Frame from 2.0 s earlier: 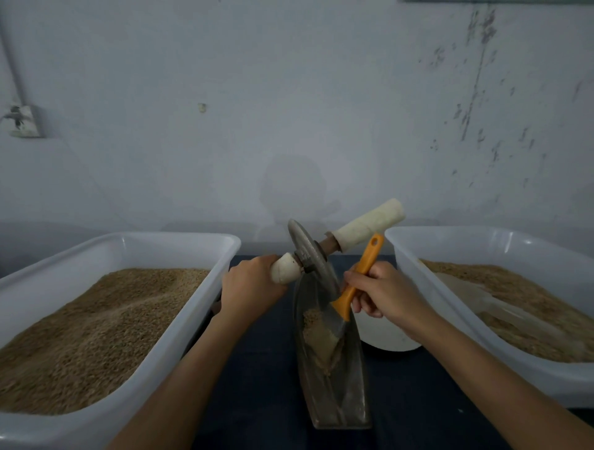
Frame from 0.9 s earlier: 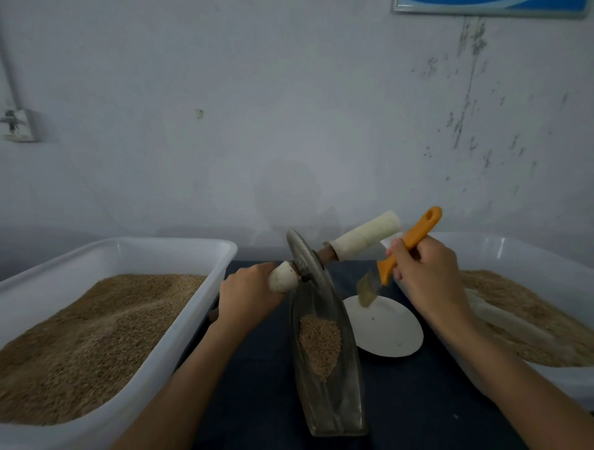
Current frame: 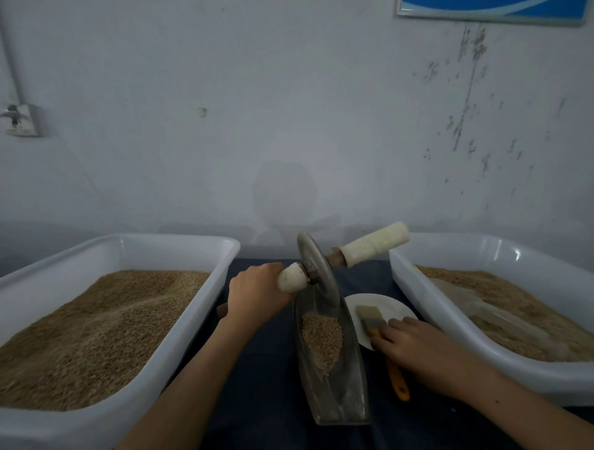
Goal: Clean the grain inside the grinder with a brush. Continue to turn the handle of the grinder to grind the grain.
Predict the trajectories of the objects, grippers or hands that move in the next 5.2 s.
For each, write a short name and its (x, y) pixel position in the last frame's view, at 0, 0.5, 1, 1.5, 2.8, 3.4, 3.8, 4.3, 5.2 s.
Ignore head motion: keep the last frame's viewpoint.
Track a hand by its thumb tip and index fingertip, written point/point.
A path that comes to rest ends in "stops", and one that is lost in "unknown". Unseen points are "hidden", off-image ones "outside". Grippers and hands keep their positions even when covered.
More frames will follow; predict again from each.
metal grinding wheel with white handles: (319, 268) (320, 280) (324, 285) (321, 299) (318, 296) (325, 306) (317, 294) (322, 305) (323, 306)
left hand: (293, 280)/(285, 276) (292, 288)/(284, 283) (291, 292)/(283, 288) (289, 307)/(290, 295) (284, 302)/(282, 287) (287, 312)/(286, 298) (285, 299)/(283, 286) (284, 315)/(286, 300) (285, 316)/(291, 302)
right hand: (396, 351)/(367, 335) (381, 288)/(359, 249) (344, 289)/(342, 276) (341, 308)/(345, 292) (358, 298)/(346, 285) (362, 312)/(357, 307) (360, 294)/(343, 279) (363, 306)/(352, 301) (375, 305)/(368, 301)

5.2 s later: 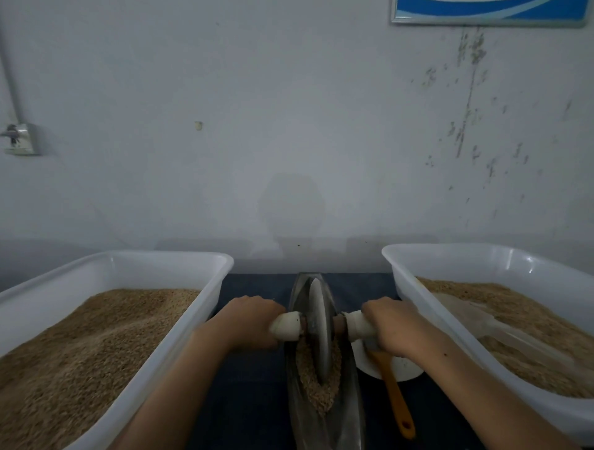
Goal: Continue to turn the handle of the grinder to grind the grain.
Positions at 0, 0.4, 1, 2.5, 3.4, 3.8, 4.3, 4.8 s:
metal grinding wheel with white handles: (320, 327) (319, 320) (316, 320) (322, 335) (321, 335) (316, 314) (322, 335) (318, 324)
left hand: (279, 339)/(285, 322) (288, 322)/(285, 307) (283, 331)/(287, 313) (280, 352)/(290, 329) (266, 352)/(271, 333) (271, 324)/(269, 309) (270, 353)/(277, 323) (256, 343)/(271, 317)
right hand: (377, 325)/(370, 320) (366, 324)/(360, 314) (385, 328)/(376, 313) (382, 347)/(367, 328) (385, 353)/(373, 331) (370, 327)/(363, 311) (374, 350)/(368, 338) (365, 329)/(357, 324)

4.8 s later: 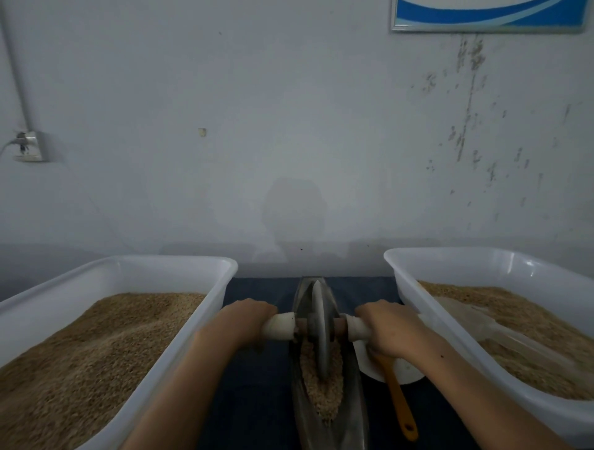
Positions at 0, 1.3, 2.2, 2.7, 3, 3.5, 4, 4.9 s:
left hand: (260, 346)/(274, 320) (277, 341)/(280, 321) (280, 329)/(280, 313) (277, 349)/(277, 330) (279, 345)/(278, 324) (278, 348)/(279, 327) (282, 333)/(282, 315) (283, 324)/(282, 310)
right hand: (368, 332)/(359, 327) (369, 333)/(360, 326) (367, 326)/(361, 322) (373, 347)/(364, 337) (368, 333)/(361, 327) (370, 339)/(362, 329) (363, 324)/(358, 320) (361, 316)/(354, 312)

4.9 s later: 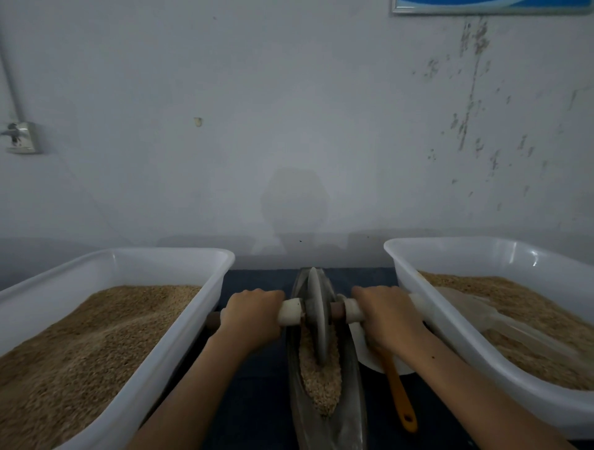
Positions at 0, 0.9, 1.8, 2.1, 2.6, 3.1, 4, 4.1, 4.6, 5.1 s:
metal grinding wheel with white handles: (318, 313) (318, 314) (318, 313) (320, 325) (318, 313) (319, 328) (320, 326) (320, 322) (318, 323) (320, 312)
left hand: (282, 316)/(281, 302) (281, 322)/(280, 305) (282, 321)/(282, 305) (277, 343)/(282, 321) (281, 322)/(279, 306) (277, 349)/(280, 333) (280, 344)/(280, 329) (281, 335)/(280, 319) (277, 341)/(279, 324) (281, 315)/(280, 301)
right hand: (360, 307)/(354, 304) (361, 307)/(354, 303) (358, 309)/(352, 303) (366, 331)/(360, 321) (360, 307)/(355, 303) (367, 336)/(359, 325) (366, 330)/(362, 325) (366, 324)/(362, 321) (366, 324)/(364, 321) (364, 313)/(362, 313)

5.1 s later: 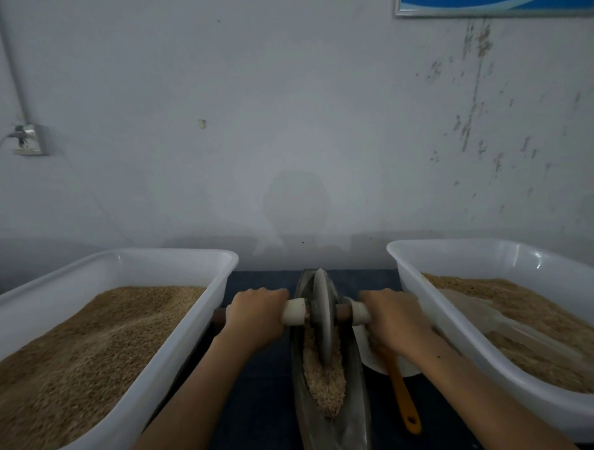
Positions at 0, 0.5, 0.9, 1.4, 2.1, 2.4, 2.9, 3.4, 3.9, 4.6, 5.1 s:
metal grinding wheel with white handles: (323, 314) (323, 328) (323, 313) (321, 328) (323, 324) (323, 327) (320, 317) (322, 318) (321, 325) (319, 315) (321, 324)
left hand: (285, 316)/(284, 302) (281, 346)/(284, 328) (285, 316)/(282, 301) (278, 348)/(283, 330) (278, 339)/(279, 319) (278, 348)/(279, 333) (277, 329)/(278, 310) (279, 330)/(278, 313) (277, 342)/(279, 323) (281, 326)/(280, 308) (277, 340)/(279, 323)
right hand: (367, 314)/(365, 314) (375, 336)/(368, 329) (367, 312)/(362, 310) (374, 337)/(369, 329) (374, 333)/(369, 327) (372, 331)/(369, 327) (370, 317)/(365, 314) (369, 317)/(365, 317) (374, 333)/(369, 327) (369, 315)/(363, 310) (369, 322)/(365, 319)

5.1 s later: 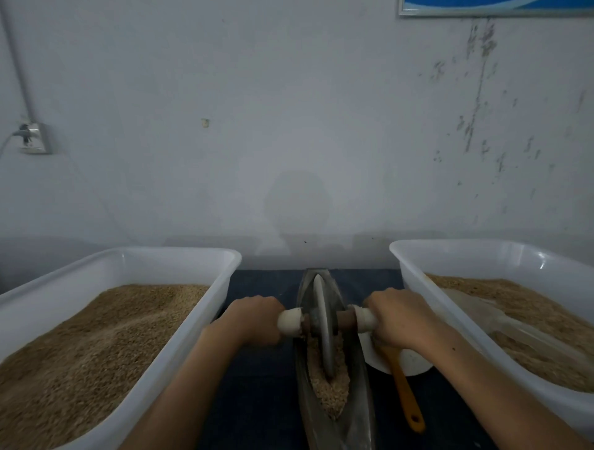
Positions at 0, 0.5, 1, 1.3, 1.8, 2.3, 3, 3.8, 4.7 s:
left hand: (280, 339)/(282, 322) (280, 336)/(282, 314) (283, 318)/(283, 303) (281, 331)/(282, 312) (282, 324)/(283, 307) (281, 342)/(281, 323) (279, 334)/(281, 313) (278, 329)/(280, 311) (279, 325)/(280, 308)
right hand: (372, 322)/(368, 319) (375, 327)/(370, 320) (373, 316)/(368, 310) (376, 322)/(371, 315) (373, 314)/(369, 310) (381, 330)/(374, 325) (376, 323)/(369, 316) (373, 315)/(365, 309) (373, 315)/(369, 313)

